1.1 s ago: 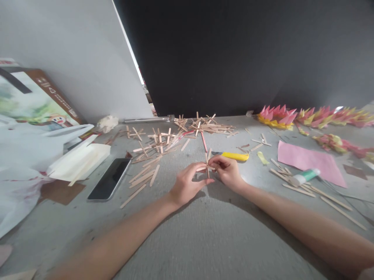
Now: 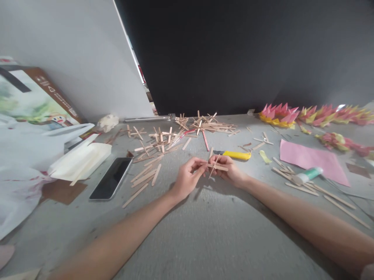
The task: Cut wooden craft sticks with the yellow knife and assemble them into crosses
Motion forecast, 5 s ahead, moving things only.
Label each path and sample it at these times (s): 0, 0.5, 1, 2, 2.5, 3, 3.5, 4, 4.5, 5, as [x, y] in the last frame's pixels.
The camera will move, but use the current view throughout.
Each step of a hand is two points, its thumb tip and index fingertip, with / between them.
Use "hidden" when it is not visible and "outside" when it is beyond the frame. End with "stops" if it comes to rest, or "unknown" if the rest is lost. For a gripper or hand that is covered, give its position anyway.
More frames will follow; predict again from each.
wooden craft stick cross: [212, 164] [206, 157] [210, 160] [209, 162] stops
left hand: [207, 165]/[206, 165] [203, 160]/[198, 162] [207, 165]/[207, 161] [208, 164]/[203, 156] [207, 165]/[203, 152] [209, 168]/[207, 158] [205, 163]/[207, 161] [215, 173]/[203, 161] [211, 170]/[203, 161] [210, 168]/[203, 160]
right hand: [211, 163]/[212, 165] [210, 162]/[210, 154] [211, 163]/[212, 157] [212, 162]/[210, 161] [208, 163]/[206, 163] [209, 163]/[205, 166] [208, 162]/[207, 163] [209, 163]/[209, 165] [209, 162]/[209, 164] [210, 165]/[207, 166]

